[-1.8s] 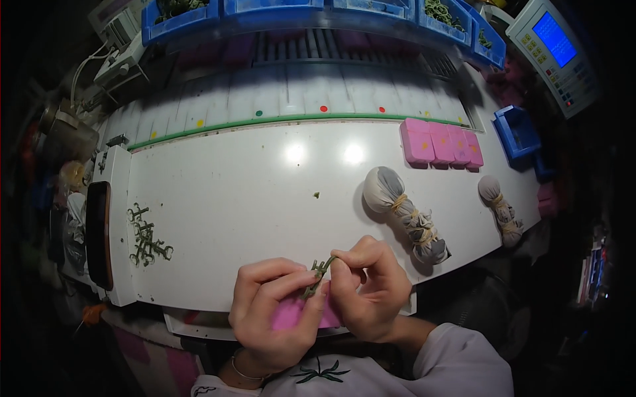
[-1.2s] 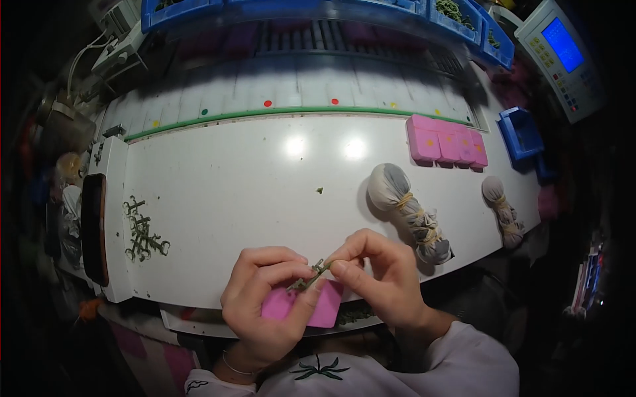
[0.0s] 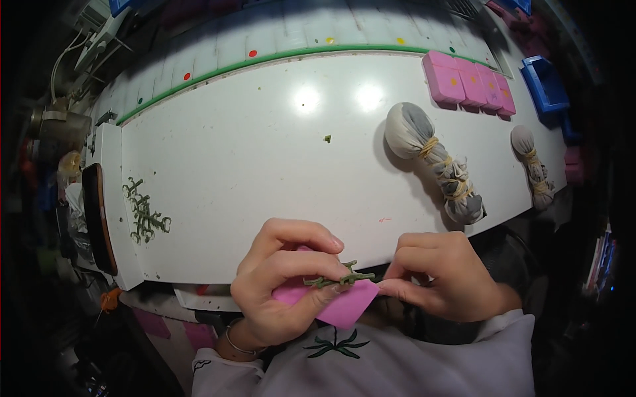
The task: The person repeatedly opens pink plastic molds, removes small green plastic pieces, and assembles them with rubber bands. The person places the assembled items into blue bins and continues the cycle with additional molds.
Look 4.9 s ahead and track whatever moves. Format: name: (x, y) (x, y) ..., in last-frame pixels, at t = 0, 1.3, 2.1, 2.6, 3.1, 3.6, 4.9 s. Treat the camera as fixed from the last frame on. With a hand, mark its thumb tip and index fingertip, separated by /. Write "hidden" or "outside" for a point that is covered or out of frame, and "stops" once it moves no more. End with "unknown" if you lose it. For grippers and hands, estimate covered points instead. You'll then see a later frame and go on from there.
pink mold with purple interior: (328, 299) (316, 301) (314, 305) (313, 303) (318, 303) (317, 304) (300, 213)
left hand: (349, 282)/(337, 264) (336, 281)/(319, 253) (336, 279)/(320, 257) (334, 277)/(322, 255) (336, 277)/(328, 256) (338, 277)/(330, 257) (272, 170)/(300, 180)
right hand: (388, 284)/(388, 274) (371, 267)/(377, 250) (367, 281)/(372, 264) (370, 283)/(374, 266) (374, 284)/(375, 269) (375, 283)/(378, 269) unknown

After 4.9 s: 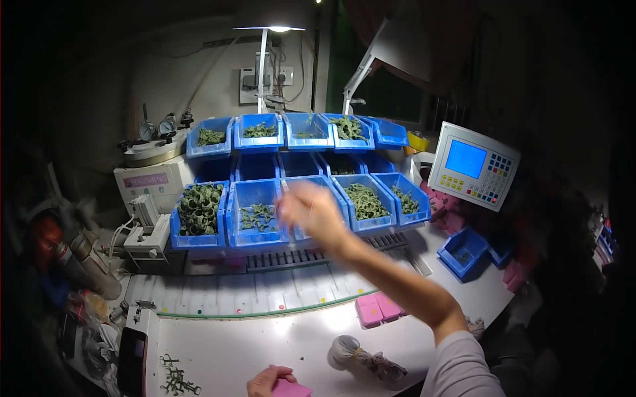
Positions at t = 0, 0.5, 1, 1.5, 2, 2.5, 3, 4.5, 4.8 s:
pink mold with purple interior: (290, 389) (300, 387) (293, 387) (291, 383) (297, 390) (307, 372) (307, 378) (296, 368) (306, 379)
large grey tied cloth pouch: (365, 359) (365, 359) (357, 351) (323, 367) (314, 371) (328, 361) (321, 362) (361, 366) (361, 366)
left hand: (274, 368)/(289, 374) (280, 393)/(282, 345) (270, 370)/(284, 362) (270, 370)/(280, 363) (275, 363)/(290, 358) (281, 354)/(291, 349) (287, 352)/(295, 346) (255, 363)/(295, 361) (294, 391)/(305, 372)
right hand: (282, 213)/(278, 206) (297, 351)/(297, 370) (372, 362)/(348, 337) (351, 385)/(312, 361) (344, 382)/(299, 366) (345, 383)/(314, 369) (348, 378)/(313, 361) (319, 393)/(316, 368) (317, 382)/(317, 363)

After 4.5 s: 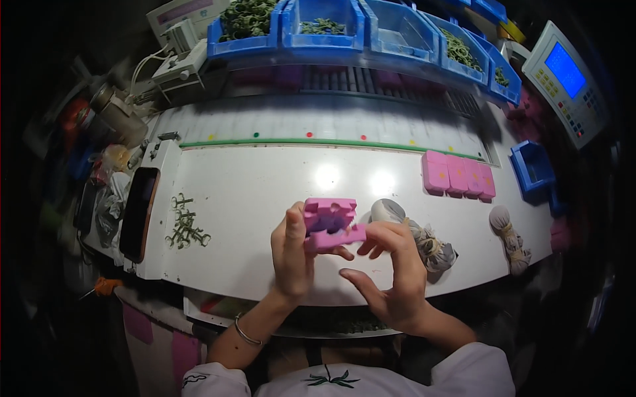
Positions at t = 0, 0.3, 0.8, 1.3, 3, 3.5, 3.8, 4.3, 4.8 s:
pink mold with purple interior: (333, 224) (342, 243) (330, 243) (188, 103) hidden hidden hidden hidden hidden
left hand: (279, 206)/(332, 214) (322, 259)/(340, 233) (309, 217)/(336, 229) (188, 107)/(174, 103) unknown
right hand: (351, 270)/(361, 230) (354, 252)/(364, 221) (345, 245)/(346, 215) (325, 234)/(320, 225) unknown

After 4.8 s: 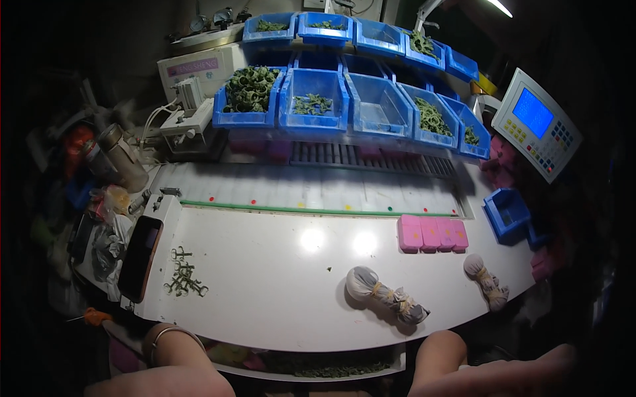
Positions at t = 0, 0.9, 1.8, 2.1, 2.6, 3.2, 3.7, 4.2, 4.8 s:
row of pink molds: hidden hidden hidden (380, 177) (202, 337) (160, 380) (163, 389) stops
left hand: outside (325, 135)/(320, 130) (361, 164)/(362, 134) (363, 198)/(355, 176) (196, 389)/(140, 338) outside/(139, 392) (142, 345)/(114, 338) (133, 347)/(118, 337) (318, 283)/(324, 252)

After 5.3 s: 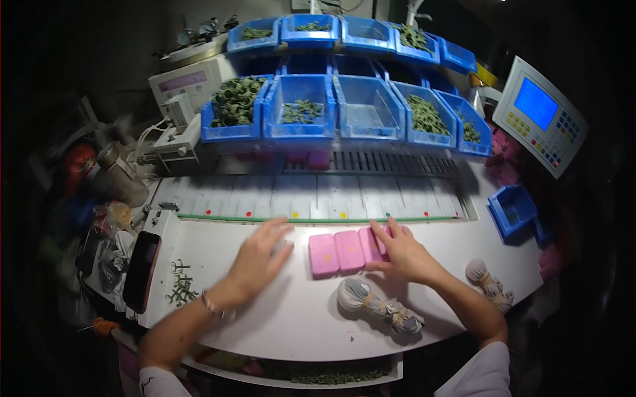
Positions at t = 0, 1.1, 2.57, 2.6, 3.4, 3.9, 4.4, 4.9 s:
large grey tied cloth pouch: (378, 307) (378, 307) (378, 307) (378, 307) (378, 307) (378, 307) (399, 291) (420, 286)
pink mold with yellow dot: (323, 254) (313, 271) hidden hidden (306, 253) (278, 247) (272, 245) (272, 245)
pink mold with yellow dot: (349, 250) (341, 265) hidden hidden (330, 251) (305, 248) (298, 247) (298, 247)
pink mold with yellow dot: (373, 246) (365, 258) hidden hidden (357, 246) (331, 248) (325, 246) (325, 246)
pink mold with yellow dot and yellow interior: (395, 242) (387, 252) hidden hidden (381, 241) (356, 249) (340, 250) (339, 248)
set of pink molds: (293, 159) (284, 160) outside outside hidden hidden hidden hidden
left hand: (289, 248)/(290, 230) (291, 182)/(286, 152) outside outside (186, 372)/(175, 353) (291, 272)/(274, 235) (358, 264)/(344, 226) (352, 262)/(360, 232)
right hand: (368, 269)/(375, 223) (298, 182)/(298, 149) outside/(130, 393) outside/(128, 393) (388, 261)/(383, 224) (364, 273)/(361, 234) (393, 300)/(382, 266) (554, 145)/(562, 145)

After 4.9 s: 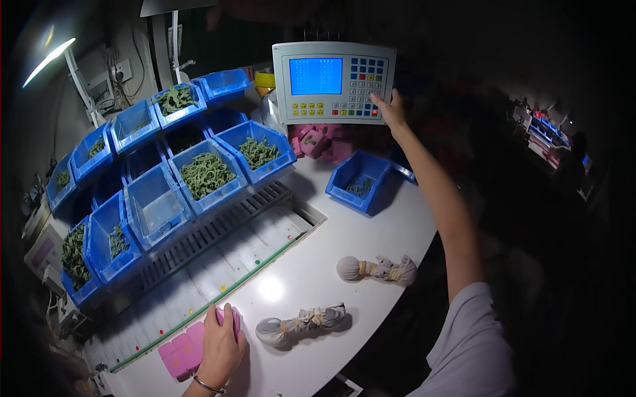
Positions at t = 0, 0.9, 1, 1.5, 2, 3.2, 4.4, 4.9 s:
pink mold with yellow dot and yellow interior: (226, 327) outside outside outside outside outside outside outside
left hand: (240, 333)/(226, 307) outside/(216, 378) outside/(233, 393) outside/(216, 387) outside/(207, 380) (213, 392)/(232, 386) outside/(211, 396) outside
right hand: (368, 95)/(379, 88) outside/(194, 378) outside/(196, 391) outside (209, 386)/outside outside/(228, 395) outside outside/(228, 390)

